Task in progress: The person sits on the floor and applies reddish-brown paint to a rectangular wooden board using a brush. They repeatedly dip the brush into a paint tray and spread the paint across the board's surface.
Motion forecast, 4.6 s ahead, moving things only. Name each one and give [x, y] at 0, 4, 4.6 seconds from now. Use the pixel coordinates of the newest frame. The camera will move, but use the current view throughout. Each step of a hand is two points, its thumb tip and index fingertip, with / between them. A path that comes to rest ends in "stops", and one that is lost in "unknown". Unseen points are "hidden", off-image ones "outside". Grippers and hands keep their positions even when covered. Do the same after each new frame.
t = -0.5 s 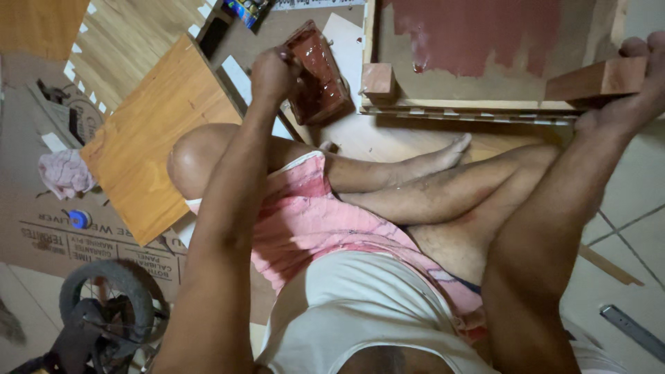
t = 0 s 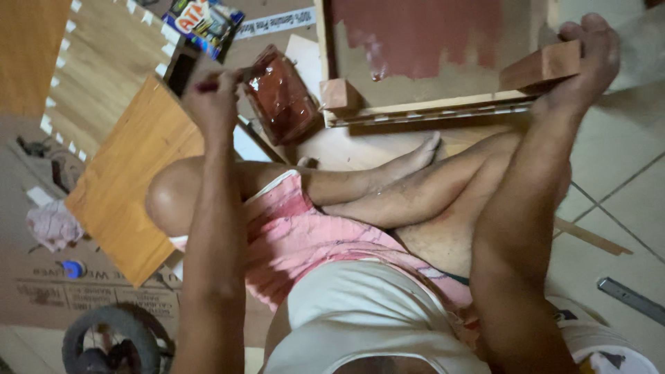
left hand: [230, 73]/[234, 76] outside outside
right hand: [599, 28]/[595, 20] [595, 42]/[586, 44] [600, 46]/[593, 38]

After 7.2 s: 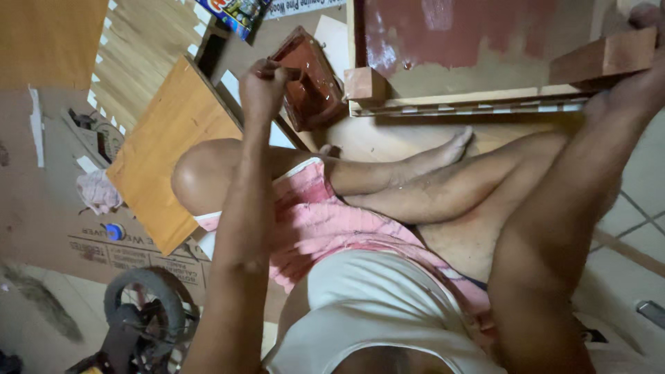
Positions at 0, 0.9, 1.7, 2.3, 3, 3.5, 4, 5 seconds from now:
red-handled paintbrush: [283, 73] [275, 69] [257, 84] outside outside outside outside hidden
left hand: [281, 70]/[277, 67] [278, 65]/[275, 60] [249, 77]/[256, 78] outside unknown
right hand: outside/[636, 17] outside outside outside outside outside stops

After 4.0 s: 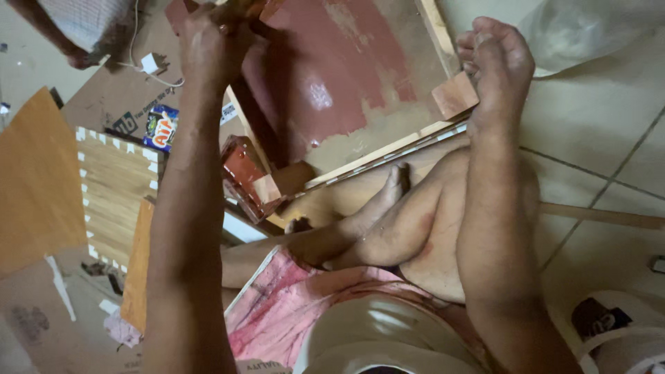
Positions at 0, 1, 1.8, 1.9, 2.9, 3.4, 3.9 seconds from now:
red-handled paintbrush: [239, 15] hidden [322, 116] [280, 92] [244, 88] [160, 179] [227, 177]
left hand: [238, 20]/[248, 2] outside [326, 118]/[333, 108] [298, 89]/[303, 83] [269, 85]/[273, 78] [170, 159]/[177, 163] [224, 171]/[220, 166]
right hand: [485, 38]/[481, 25] [486, 37]/[483, 23] [491, 35]/[486, 24] [487, 33]/[482, 24] [483, 35]/[478, 29] [508, 37]/[481, 26] [505, 31]/[491, 32]

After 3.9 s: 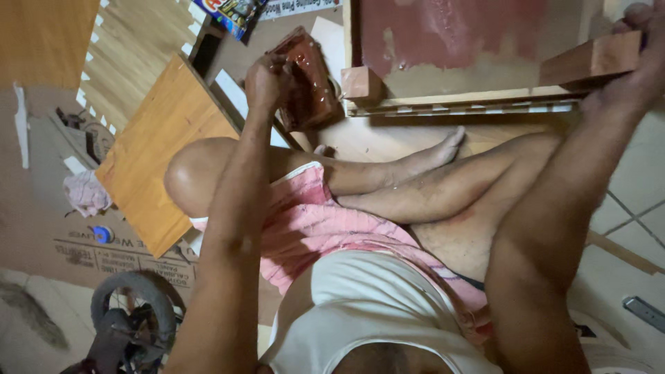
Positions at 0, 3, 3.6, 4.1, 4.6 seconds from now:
red-handled paintbrush: [285, 69] hidden outside outside outside
right hand: [657, 19]/[637, 18] [664, 5]/outside outside [663, 8]/outside [661, 12]/[657, 0]

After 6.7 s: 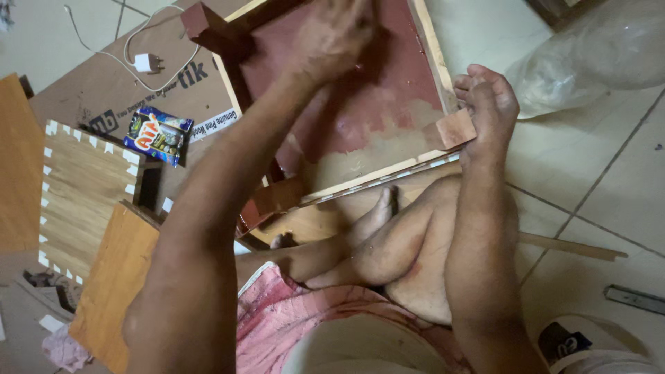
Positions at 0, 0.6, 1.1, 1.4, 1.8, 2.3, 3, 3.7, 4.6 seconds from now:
red-handled paintbrush: [364, 19] [344, 17] [254, 58] [275, 28] [265, 38] [276, 60] [270, 63] [268, 70] [229, 137]
left hand: [360, 47]/[363, 31] [342, 55]/[349, 28] [280, 87]/[273, 79] [296, 39]/[293, 46] [281, 79]/[283, 68] [296, 81]/[288, 72] [283, 76]/[278, 71] [282, 83]/[279, 80] [225, 143]/[228, 138]

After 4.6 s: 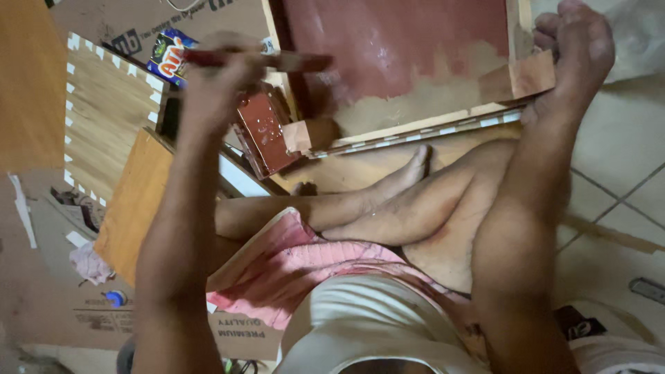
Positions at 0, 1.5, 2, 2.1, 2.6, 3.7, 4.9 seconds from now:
red-handled paintbrush: [260, 60] [211, 124] [186, 136] [182, 135] [177, 129] [175, 131] [130, 161]
rectangular paint tray: [266, 129] [266, 129] [266, 129] [257, 124] [245, 104] [283, 143] [230, 134]
left hand: [254, 67]/[258, 62] [206, 118]/[206, 117] [180, 134]/[182, 126] [177, 135]/[178, 125] [172, 134]/[170, 124] [173, 134]/[171, 123] [126, 169]/[120, 155]
right hand: [571, 20]/[567, 10] [562, 49]/[594, 17] [299, 144]/[319, 115] [301, 132]/[321, 112] [289, 103]/[298, 89] [336, 139]/[334, 136] [290, 112]/[290, 104]

